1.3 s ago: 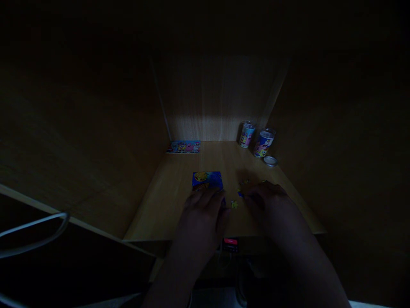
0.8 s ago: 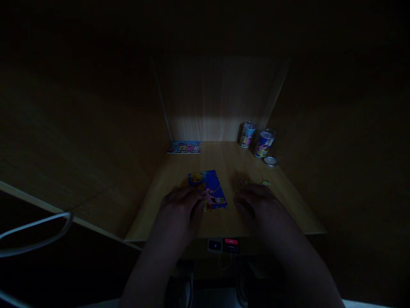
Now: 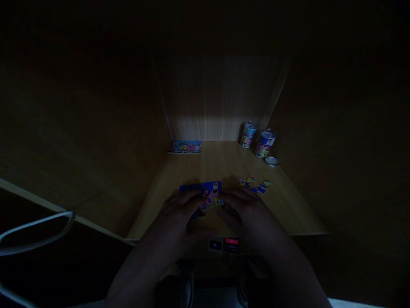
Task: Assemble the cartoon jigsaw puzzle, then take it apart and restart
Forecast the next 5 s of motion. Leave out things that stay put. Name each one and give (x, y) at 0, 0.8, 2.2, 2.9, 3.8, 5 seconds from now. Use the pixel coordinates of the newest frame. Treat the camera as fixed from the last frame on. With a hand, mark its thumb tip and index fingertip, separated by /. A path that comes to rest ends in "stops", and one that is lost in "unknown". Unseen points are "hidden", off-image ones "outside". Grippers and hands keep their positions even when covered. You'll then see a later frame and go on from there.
left hand: (208, 232)/(210, 200) (208, 239)/(211, 206) (208, 213)/(212, 213) (204, 209)/(207, 209) (204, 210)/(208, 209) (202, 204)/(208, 202)
right hand: (222, 212)/(215, 198) (219, 209)/(212, 202) (220, 213)/(213, 215) (248, 193)/(244, 195) (214, 208)/(210, 211) (224, 200)/(220, 199)

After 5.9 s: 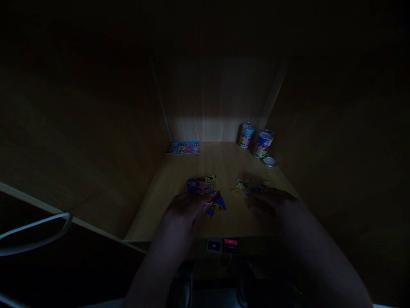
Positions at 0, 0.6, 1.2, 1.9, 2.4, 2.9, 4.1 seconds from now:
blue jigsaw piece: hidden (233, 212) (241, 213) (241, 205) stops
left hand: (207, 206)/(218, 197) (230, 217)/(234, 212) (238, 218)/(240, 218) (239, 215)/(242, 206) (187, 197)/(192, 195) (195, 203)/(201, 201) (185, 203)/(196, 200)
right hand: (255, 205)/(250, 200) (249, 212)/(242, 211) (251, 214)/(246, 217) (277, 192)/(277, 193) (278, 192)/(276, 194) (260, 190)/(256, 189) (268, 192)/(263, 179)

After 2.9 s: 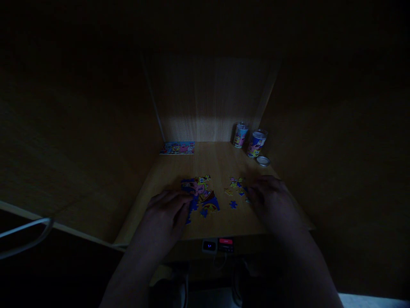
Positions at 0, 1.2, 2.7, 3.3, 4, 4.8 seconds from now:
blue jigsaw piece: hidden hidden (185, 224) (191, 232) (189, 212) (223, 200)
left hand: (188, 204)/(195, 202) (178, 204)/(190, 201) (187, 227)/(188, 226) (190, 239)/(196, 237) (183, 217)/(188, 219) (218, 206)/(224, 205)
right hand: (253, 190)/(249, 189) (261, 191)/(256, 178) (252, 195)/(248, 196) (201, 236)/(200, 230) (198, 237)/(200, 242) (264, 193)/(259, 194)

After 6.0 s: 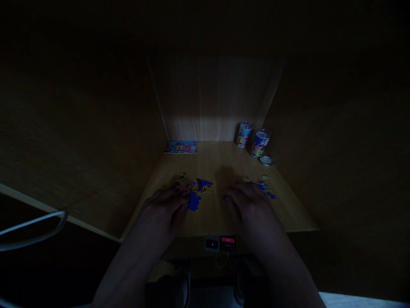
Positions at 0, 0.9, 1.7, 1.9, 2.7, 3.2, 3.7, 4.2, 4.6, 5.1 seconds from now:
blue cartoon jigsaw puzzle: (191, 191) (195, 205) (194, 209) (191, 207) (165, 202) (165, 202) (165, 202) (165, 202) (179, 203) (183, 208)
blue jigsaw piece: hidden hidden hidden hidden (219, 193) (216, 193) (216, 193) (207, 186) (207, 186) (213, 182)
left hand: (185, 206)/(191, 204) (205, 217)/(207, 206) (206, 219)/(210, 204) (202, 216)/(209, 201) (216, 219)/(222, 202) (216, 220)/(219, 209) (219, 223)/(220, 210) (204, 205)/(205, 189) (178, 199)/(181, 197) (179, 201)/(187, 200)
right hand: (230, 199)/(225, 193) (214, 206)/(218, 197) (215, 207)/(209, 208) (216, 204)/(213, 205) (223, 197)/(219, 195) (225, 198)/(223, 197) (228, 197)/(224, 195) (236, 203)/(226, 200) (230, 204)/(218, 192) (206, 210)/(203, 188)

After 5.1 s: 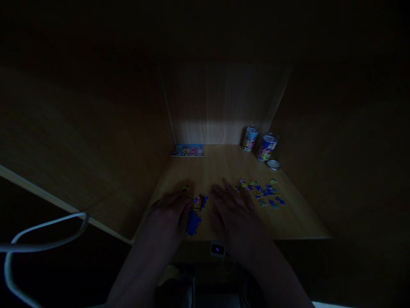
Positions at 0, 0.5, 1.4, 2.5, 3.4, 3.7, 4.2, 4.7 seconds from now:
blue cartoon jigsaw puzzle: (193, 211) (197, 211) (198, 192) (202, 203) (205, 200) (195, 193) (194, 192) (199, 195)
yellow patterned jigsaw piece: hidden hidden hidden hidden (224, 196) (224, 199) (214, 200) hidden
left hand: (188, 204)/(195, 203) (191, 209)/(202, 204) (204, 210)/(206, 196) (197, 216)/(207, 220) (202, 213)/(212, 211) (196, 204)/(201, 201) (195, 203)/(198, 201) (195, 205)/(204, 204)
right hand: (215, 214)/(211, 191) (216, 209)/(223, 187) (217, 214)/(211, 207) (204, 242)/(206, 232) (226, 200)/(224, 203) (225, 202)/(223, 203) (225, 203)/(224, 202) (216, 211)/(213, 193)

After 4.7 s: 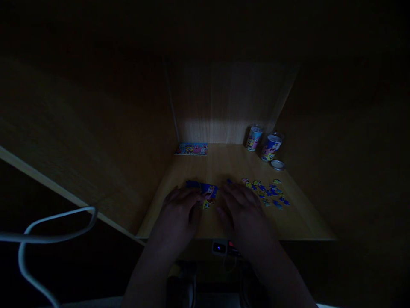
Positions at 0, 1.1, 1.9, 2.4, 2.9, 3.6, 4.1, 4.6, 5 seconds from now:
blue cartoon jigsaw puzzle: (203, 192) (207, 199) (208, 200) (207, 206) (207, 202) (209, 199) (208, 197) (206, 198) (204, 198)
left hand: (198, 203)/(207, 202) (207, 215)/(214, 210) (212, 234)/(216, 210) (207, 242)/(212, 224) (205, 217)/(209, 218) (201, 202)/(205, 201) (201, 204)/(206, 202) (192, 195)/(193, 193) (189, 193)/(190, 191)
right hand: (220, 209)/(216, 192) (214, 218)/(211, 209) (217, 217)/(211, 212) (212, 239)/(210, 216) (215, 224)/(211, 212) (211, 219)/(209, 208) (207, 223)/(202, 210) (207, 222)/(203, 209) (200, 236)/(198, 220)

